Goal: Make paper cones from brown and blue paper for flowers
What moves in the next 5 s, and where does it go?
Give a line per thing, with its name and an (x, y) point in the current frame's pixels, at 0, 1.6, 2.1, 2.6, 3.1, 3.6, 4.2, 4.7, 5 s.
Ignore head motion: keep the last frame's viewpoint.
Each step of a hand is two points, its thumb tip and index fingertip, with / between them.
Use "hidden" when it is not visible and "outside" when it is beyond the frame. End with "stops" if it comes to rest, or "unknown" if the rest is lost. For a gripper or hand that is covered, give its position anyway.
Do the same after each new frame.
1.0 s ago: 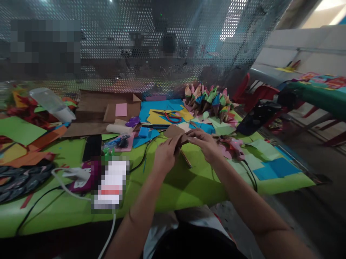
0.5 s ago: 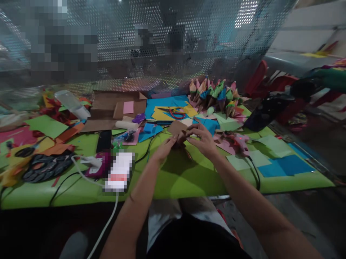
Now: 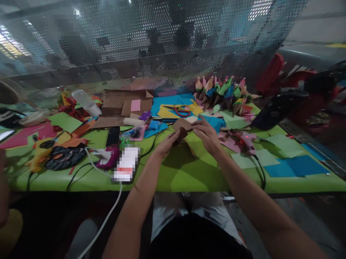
brown and blue paper cone: (181, 134) hidden (147, 131) (150, 130) (146, 133) stops
right hand: (193, 129)/(187, 133) (186, 133)/(182, 128) (186, 136)/(182, 135) (207, 122)/(204, 122) (202, 128)/(202, 128) (200, 125)/(201, 134) (186, 117)/(184, 113) (167, 118)/(162, 111) (170, 110)/(169, 108)

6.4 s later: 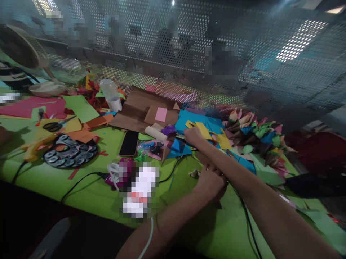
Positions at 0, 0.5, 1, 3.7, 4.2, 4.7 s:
blue paper sheet: (198, 122) (192, 121) (210, 103) hidden hidden (289, 174)
wooden stick: (219, 203) (219, 203) (219, 203) (238, 163) (246, 168) (246, 168)
brown paper square: (207, 156) (207, 156) (207, 156) (207, 156) (213, 146) hidden
crumpled beige paper scrap: (194, 173) hidden hidden (230, 163) (229, 157) (229, 157)
left hand: (226, 183)/(226, 183) (212, 175)/(212, 169) (194, 160)/(196, 159) (249, 179)/(246, 166) (221, 159)/(219, 150) (191, 169)/(187, 145)
right hand: (185, 135)/(185, 135) (197, 114)/(198, 118) (222, 86)/(222, 95) unknown

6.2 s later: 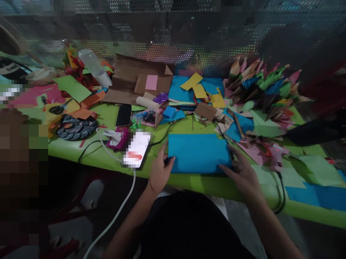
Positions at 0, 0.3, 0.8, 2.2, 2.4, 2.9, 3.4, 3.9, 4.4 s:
blue paper sheet: (199, 153) (201, 155) (202, 154) (192, 156) (195, 156) (199, 159) (197, 158) (197, 157) (195, 156)
left hand: (174, 156)/(167, 142) (176, 160)/(167, 142) (175, 160)/(174, 160) (158, 162)/(160, 159) (161, 160)/(164, 160) (173, 163)/(174, 168) (173, 156)/(166, 143) (173, 159)/(175, 151) (172, 159)/(174, 151)
right hand: (219, 163)/(226, 146) (218, 164)/(228, 145) (228, 162)/(228, 160) (182, 95)/(182, 87) (205, 101)/(199, 101) (226, 173)/(226, 156) (218, 161)/(231, 142) (217, 157)/(213, 148) (215, 155)/(211, 150)

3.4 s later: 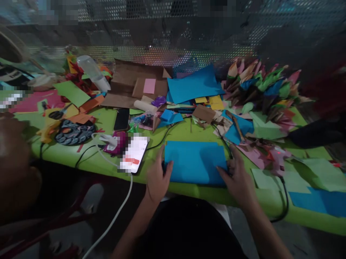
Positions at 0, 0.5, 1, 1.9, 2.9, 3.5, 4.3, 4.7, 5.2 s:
left hand: (171, 161)/(164, 147) (171, 164)/(173, 155) (170, 164)/(171, 155) (170, 163)/(171, 154) (171, 165)/(172, 157) (171, 166)/(172, 157) (177, 169)/(187, 164) (192, 191)/(199, 172) (191, 191)/(192, 170)
right hand: (217, 165)/(230, 145) (216, 161)/(212, 152) (214, 159)/(210, 153) (215, 156)/(208, 150) (216, 159)/(211, 152) (216, 160)/(212, 152) (216, 158)/(210, 150) (215, 157)/(209, 149) (185, 200)/(185, 176)

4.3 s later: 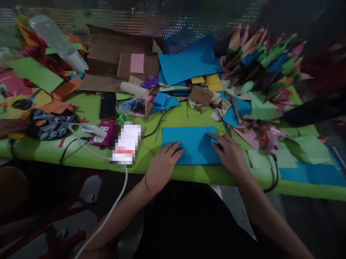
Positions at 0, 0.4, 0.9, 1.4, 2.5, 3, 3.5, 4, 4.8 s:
blue utility knife: (177, 92) (177, 92) (177, 92) (177, 92) (177, 92) (177, 92) (176, 93) (178, 85) (243, 140)
left hand: (174, 157)/(184, 151) (190, 176)/(197, 157) (189, 176)/(189, 156) (181, 178)/(187, 159) (186, 181)/(191, 162) (193, 182)/(202, 165) (195, 185)/(202, 165) (196, 184)/(201, 165) (191, 175)/(197, 164)
right hand: (213, 142)/(206, 135) (212, 142)/(206, 134) (184, 186)/(182, 163) (212, 180)/(213, 160) (236, 163)/(226, 158) (218, 142)/(212, 142) (183, 97)/(179, 92) (183, 91)/(184, 85) (244, 135)/(225, 133)

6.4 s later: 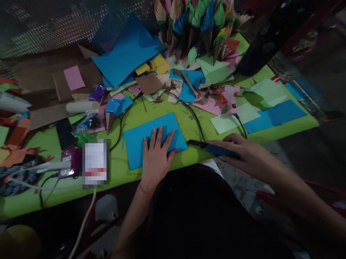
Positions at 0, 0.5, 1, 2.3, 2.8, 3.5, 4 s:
blue utility knife: (214, 149) (214, 151) (212, 152) (193, 163) (188, 167) (176, 169) (164, 176)
left hand: (176, 148)/(173, 131) (176, 149)/(173, 131) (177, 149)/(174, 132) (173, 148)/(171, 130) (163, 151)/(162, 135) (159, 150)/(158, 134) (151, 151)/(149, 136)
right hand: (220, 154)/(208, 141) (220, 155)/(206, 144) (217, 156)/(205, 145) (201, 166)/(191, 153) (197, 171)/(188, 155) (187, 172)/(180, 159) (176, 178)/(169, 164)

